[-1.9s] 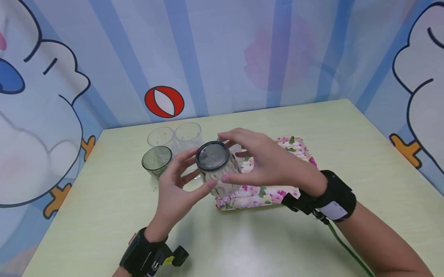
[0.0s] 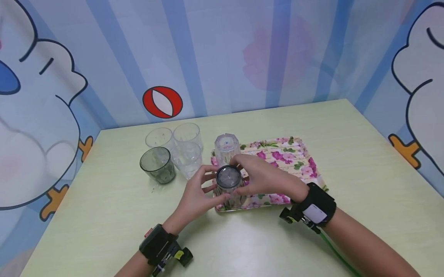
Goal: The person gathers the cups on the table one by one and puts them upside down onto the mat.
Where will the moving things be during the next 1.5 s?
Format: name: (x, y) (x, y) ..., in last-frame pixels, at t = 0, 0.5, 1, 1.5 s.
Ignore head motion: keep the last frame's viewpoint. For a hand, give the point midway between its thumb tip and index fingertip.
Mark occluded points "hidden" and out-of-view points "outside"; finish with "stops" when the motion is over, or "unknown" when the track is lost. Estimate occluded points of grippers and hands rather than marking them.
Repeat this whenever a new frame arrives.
right hand: (230, 177) (231, 178) (231, 177) (227, 164)

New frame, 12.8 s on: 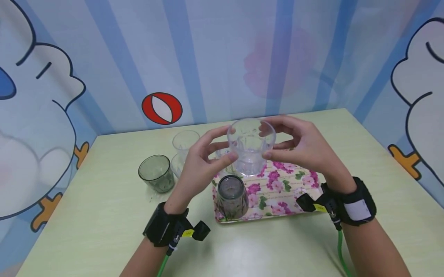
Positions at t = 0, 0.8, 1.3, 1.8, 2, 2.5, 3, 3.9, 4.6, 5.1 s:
clear faceted cup: (250, 146) (250, 146) (246, 148) (246, 147) (246, 146) (244, 142) (241, 140) (238, 138) stops
left hand: (232, 141) (233, 141) (245, 152) (244, 151) (242, 149) (236, 145) (231, 142) (224, 139) (220, 137) (219, 136)
right hand: (259, 138) (259, 137) (255, 139) (255, 139) (256, 138) (258, 135) (259, 135) (258, 138) (257, 142) (254, 146)

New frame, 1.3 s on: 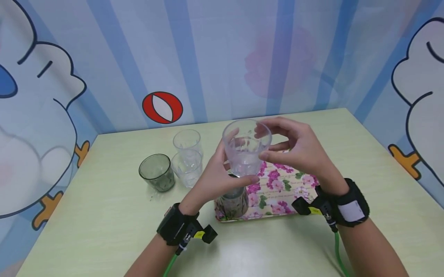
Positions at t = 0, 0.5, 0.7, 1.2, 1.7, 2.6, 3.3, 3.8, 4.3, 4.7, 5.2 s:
clear faceted cup: (246, 147) (246, 147) (246, 145) (244, 141) (242, 139) (238, 138) (236, 137) (235, 138) (236, 138) stops
left hand: (245, 152) (244, 150) (242, 149) (236, 145) (231, 142) (224, 138) (220, 136) stops
right hand: (255, 139) (255, 139) (256, 137) (259, 135) (259, 135) (259, 138) (257, 141) (254, 145) (254, 149) (253, 153) (251, 156)

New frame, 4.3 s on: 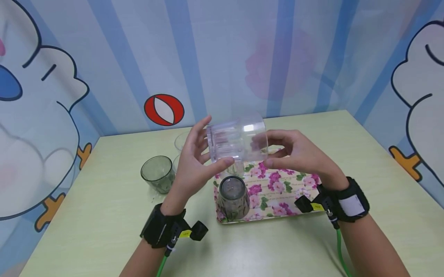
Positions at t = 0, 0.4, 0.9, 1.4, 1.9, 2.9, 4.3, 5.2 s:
clear faceted cup: (237, 140) (239, 141) (240, 142) (240, 144) (240, 146) (245, 150) (241, 146) (238, 143)
left hand: (221, 137) (221, 137) (222, 138) (223, 139) (225, 139) (232, 145) (227, 139) (225, 139)
right hand: (255, 151) (254, 155) (253, 158) (251, 163) (250, 168) (251, 152) (246, 151) (243, 149)

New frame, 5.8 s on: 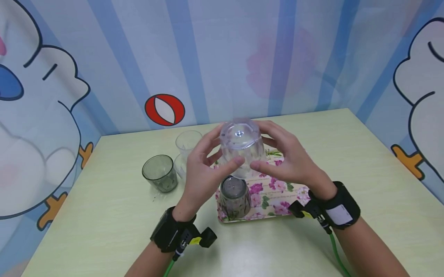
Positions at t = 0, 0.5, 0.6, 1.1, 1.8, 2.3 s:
clear faceted cup: (242, 146) (244, 149) (244, 149) (245, 148) (249, 146) (259, 140)
left hand: (232, 142) (235, 143) (235, 143) (234, 143) (239, 142) (250, 134)
right hand: (245, 144) (248, 143) (248, 143) (249, 144) (252, 141) (260, 136)

